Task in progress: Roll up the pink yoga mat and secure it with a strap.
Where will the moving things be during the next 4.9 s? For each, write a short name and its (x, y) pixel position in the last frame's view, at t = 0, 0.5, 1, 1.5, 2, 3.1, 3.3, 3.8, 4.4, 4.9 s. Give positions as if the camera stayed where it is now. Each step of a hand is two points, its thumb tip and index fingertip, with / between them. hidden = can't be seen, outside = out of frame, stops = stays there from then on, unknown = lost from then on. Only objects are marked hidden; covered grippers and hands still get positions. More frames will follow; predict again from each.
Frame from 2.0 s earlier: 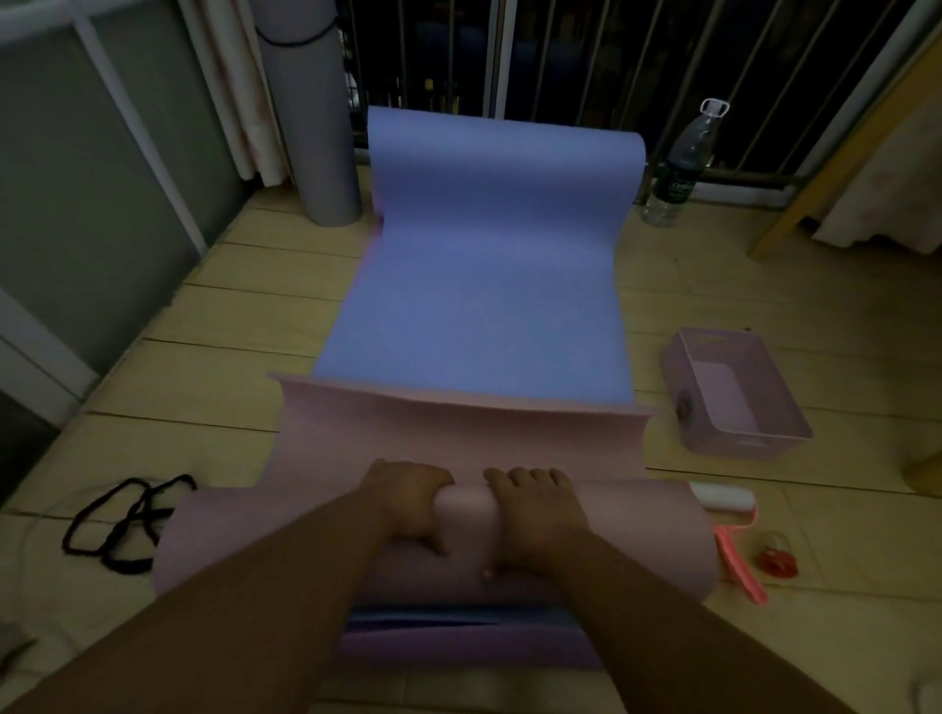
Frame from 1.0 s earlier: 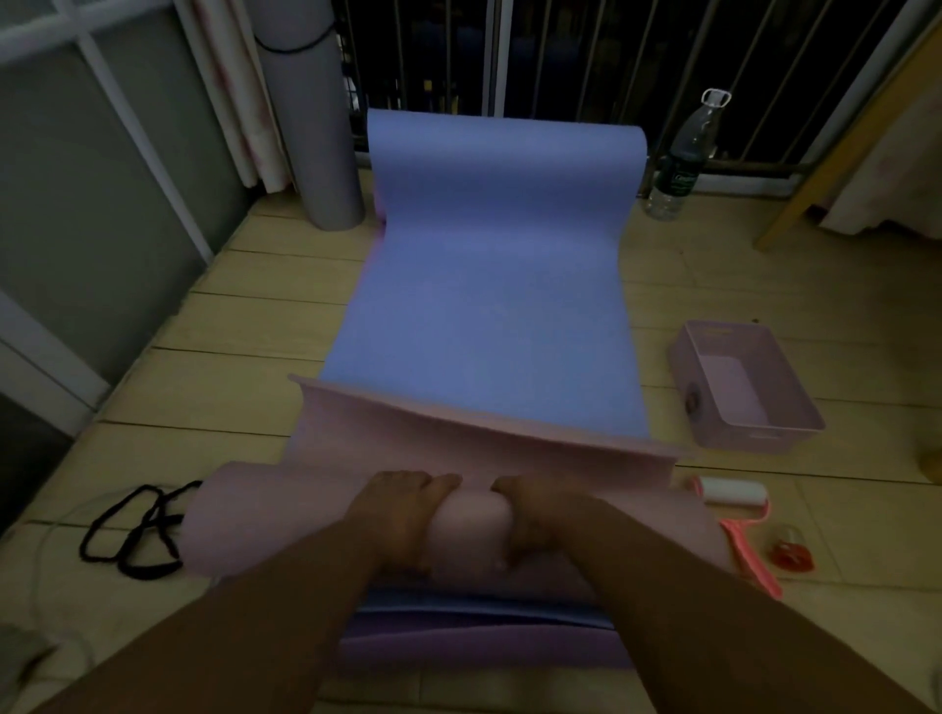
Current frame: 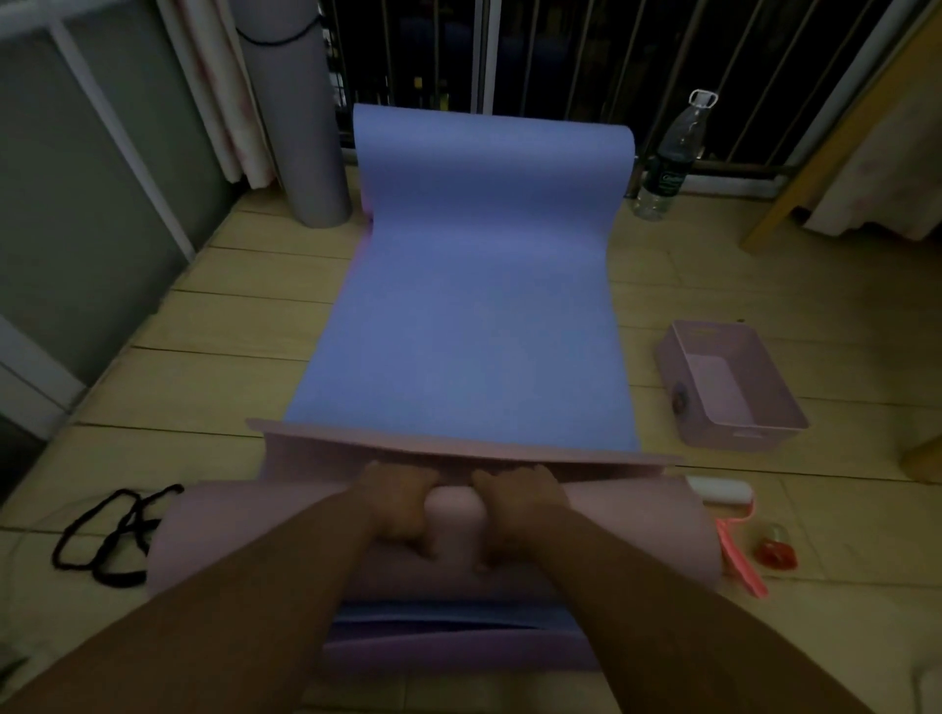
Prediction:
pink yoga mat: (449, 530) (454, 525) (453, 517) (452, 527) (452, 525) (455, 531) (454, 531) (449, 519) (471, 518) (470, 510)
left hand: (438, 549)/(446, 474) (428, 558)/(433, 477) (444, 568)/(429, 459) (444, 537)/(441, 472) (428, 536)/(435, 471) (440, 551)/(442, 453) (423, 563)/(435, 466) (424, 513)/(393, 441) (272, 482)/(190, 486) (255, 461)/(216, 474)
right hand: (479, 564)/(477, 483) (471, 546)/(476, 469) (489, 546)/(485, 478) (478, 568)/(474, 470) (476, 559)/(477, 443) (480, 554)/(476, 459) (478, 554)/(475, 450) (466, 528)/(468, 439) (338, 536)/(359, 447) (303, 521)/(323, 435)

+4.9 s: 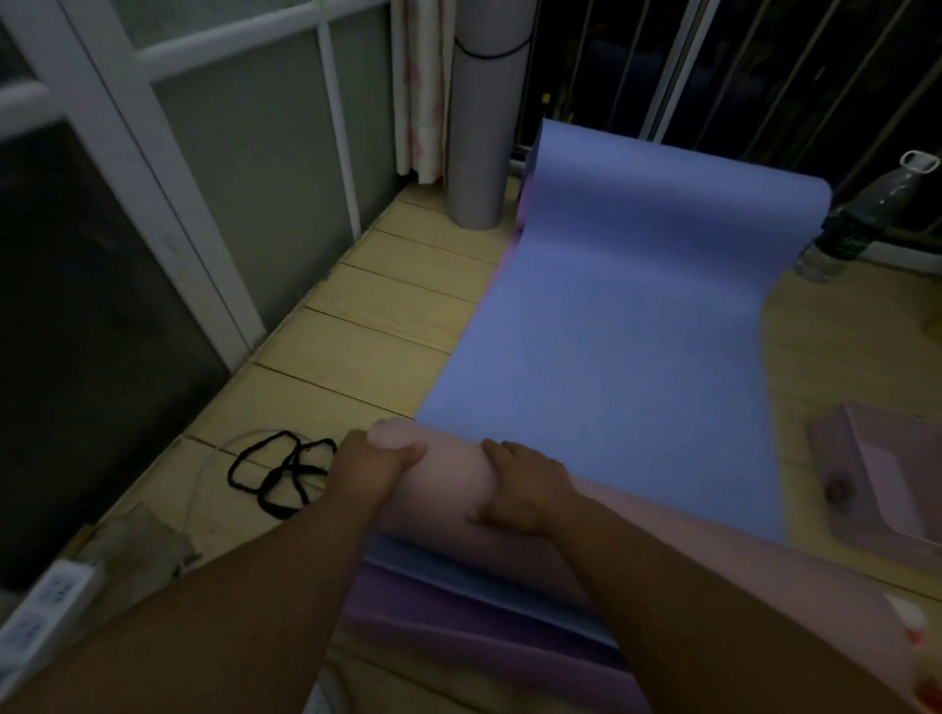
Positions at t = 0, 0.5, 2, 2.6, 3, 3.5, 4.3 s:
pink yoga mat: (626, 548) (656, 487) (926, 353) (849, 346) (827, 347) (888, 360) (847, 353)
left hand: (429, 442)/(384, 443) (601, 301)/(553, 275) outside outside outside outside outside
right hand: (463, 510)/(483, 433) (587, 415)/(635, 305) outside outside outside outside outside

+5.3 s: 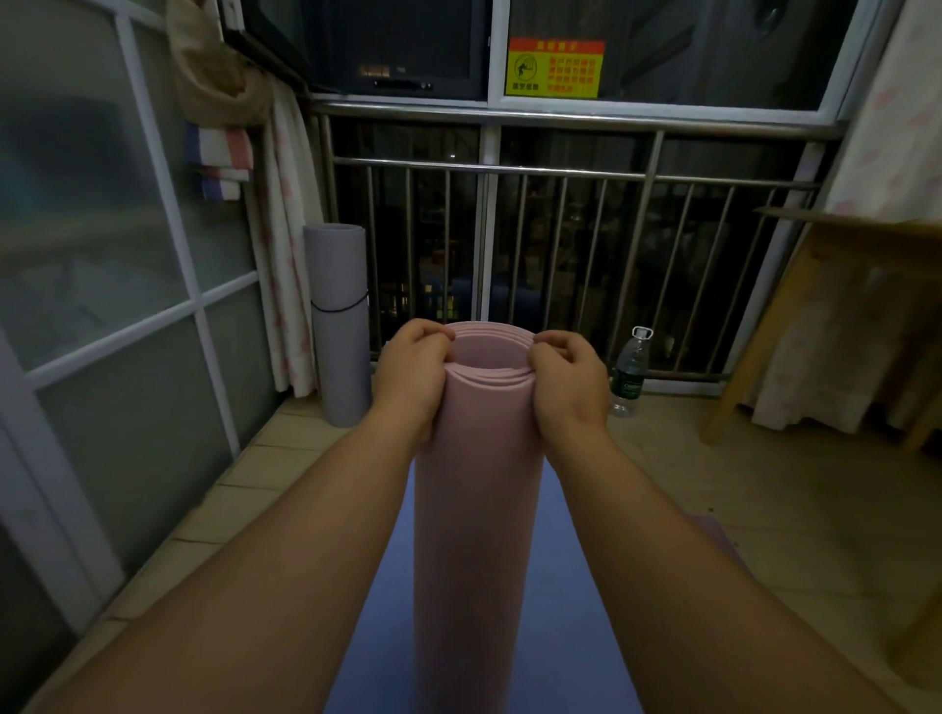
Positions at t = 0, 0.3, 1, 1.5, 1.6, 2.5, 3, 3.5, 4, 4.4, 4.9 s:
pink yoga mat: (474, 530) (472, 534) (383, 551) (317, 568) (300, 577) (246, 668) (257, 659) (248, 662) (254, 653) (320, 586) (446, 536)
black elastic strap: hidden hidden hidden hidden hidden outside outside outside outside (165, 512) (321, 306)
left hand: (442, 354)/(461, 338) (434, 351)/(451, 337) (287, 416)/(291, 415) (224, 477)/(239, 453) (206, 490)/(226, 465) outside outside outside outside (177, 522)/(175, 531) (338, 315)/(340, 326)
right hand: (536, 347)/(531, 337) (541, 345)/(521, 334) (332, 373)/(333, 368) (220, 407)/(250, 445) (202, 425)/(230, 455) (122, 563)/(138, 564) (140, 549)/(154, 554) (135, 545)/(156, 554) (151, 522)/(167, 535) (248, 427)/(269, 456) (442, 357)/(465, 396)

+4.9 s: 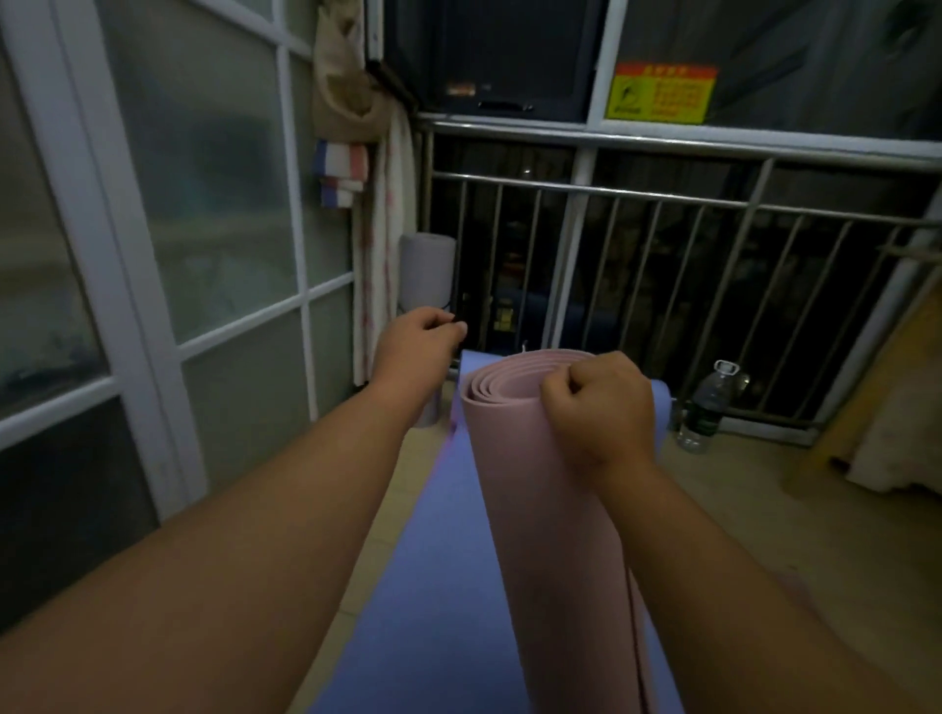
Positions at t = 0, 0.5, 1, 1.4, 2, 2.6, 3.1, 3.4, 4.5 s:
pink yoga mat: (556, 545) (603, 520) (589, 507) (579, 504) (576, 502) (559, 499) stops
black elastic strap: (453, 317) (626, 327) (622, 350) (612, 343) (603, 355) (590, 374) (589, 356) (589, 340) (589, 349)
left hand: (462, 325)/(464, 336) (627, 330)/(641, 322) (602, 353)/(626, 350) (591, 361)/(618, 355) (592, 380)/(623, 369) (561, 352)/(570, 356) (533, 349)/(552, 345) (523, 354)/(532, 348) (529, 351)/(552, 350)
right hand: (562, 374)/(585, 414) (676, 380)/(691, 420) (640, 359)/(645, 322) (631, 341)/(608, 338) (610, 345)/(605, 337) (631, 352)/(605, 343) (645, 369)/(622, 341) (632, 350)/(627, 359) (643, 379)/(629, 363)

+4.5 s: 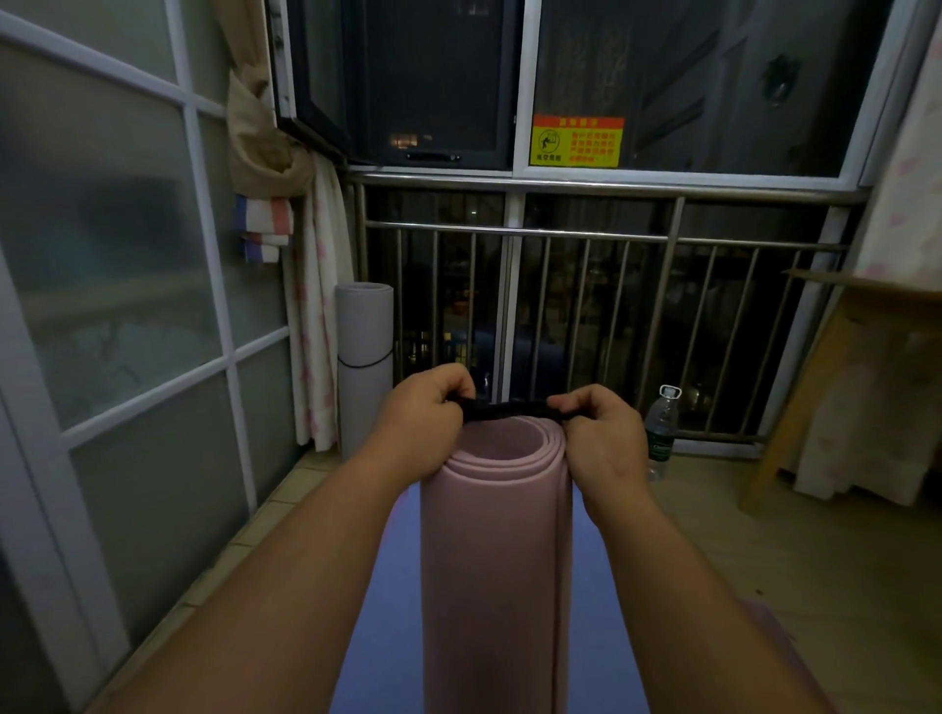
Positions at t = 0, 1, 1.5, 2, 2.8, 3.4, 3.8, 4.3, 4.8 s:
pink yoga mat: (496, 574) (499, 577) (496, 581) (487, 580) (510, 568) (502, 572) (503, 568) (515, 570) (504, 571)
black elastic strap: (509, 408) (517, 411) (506, 419) (490, 420) (515, 423) (513, 424) (506, 423) (521, 420) (518, 431)
left hand: (449, 413)/(470, 413) (468, 409)/(467, 414) (428, 407)/(440, 419) (417, 408)/(424, 427) (485, 450)/(466, 427) (472, 436)/(462, 429) (479, 426)/(479, 432) (503, 407)/(499, 421) (511, 426)/(498, 435)
right hand: (573, 431)/(556, 416) (573, 449)/(555, 440) (566, 435)/(561, 453) (508, 495)/(531, 455) (547, 437)/(582, 452) (544, 439)/(578, 462) (539, 427)/(530, 433) (549, 413)/(533, 438) (521, 432)/(535, 452)

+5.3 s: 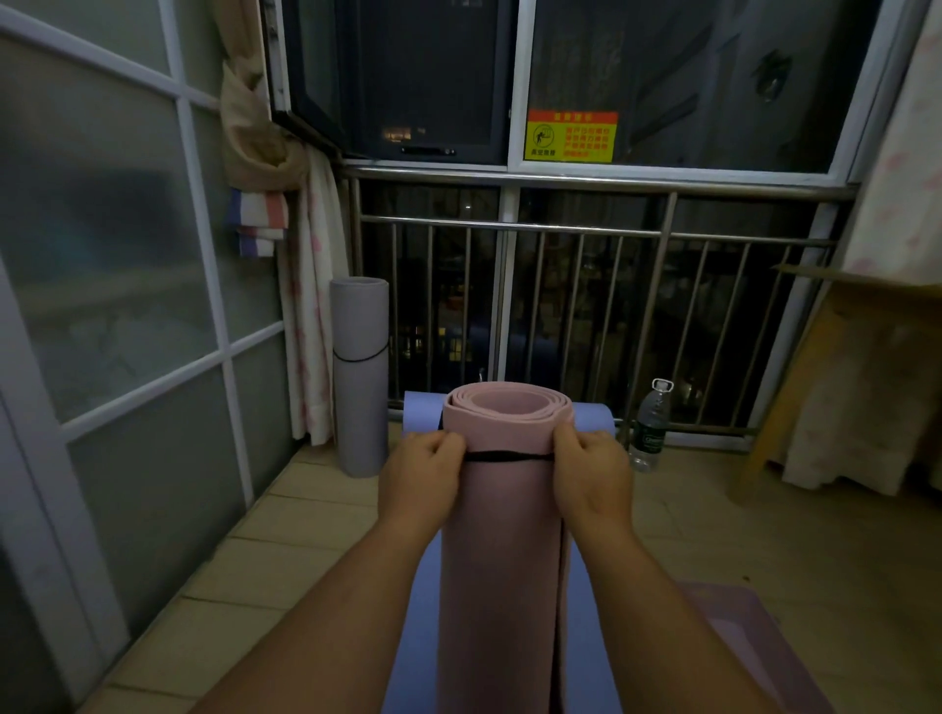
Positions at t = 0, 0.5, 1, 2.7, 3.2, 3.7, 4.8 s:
pink yoga mat: (503, 559) (491, 555) (498, 557) (494, 596) (492, 602) (490, 607) (481, 603)
black elastic strap: (508, 456) (494, 457) (504, 459) (495, 539) (492, 612) (488, 684) (479, 664)
left hand: (457, 432)/(448, 471) (434, 430)/(423, 460) (440, 421)/(441, 462) (429, 508)/(438, 513) unknown
right hand: (571, 420)/(564, 470) (550, 484)/(578, 474) (557, 436)/(557, 458) (557, 508)/(564, 531) unknown

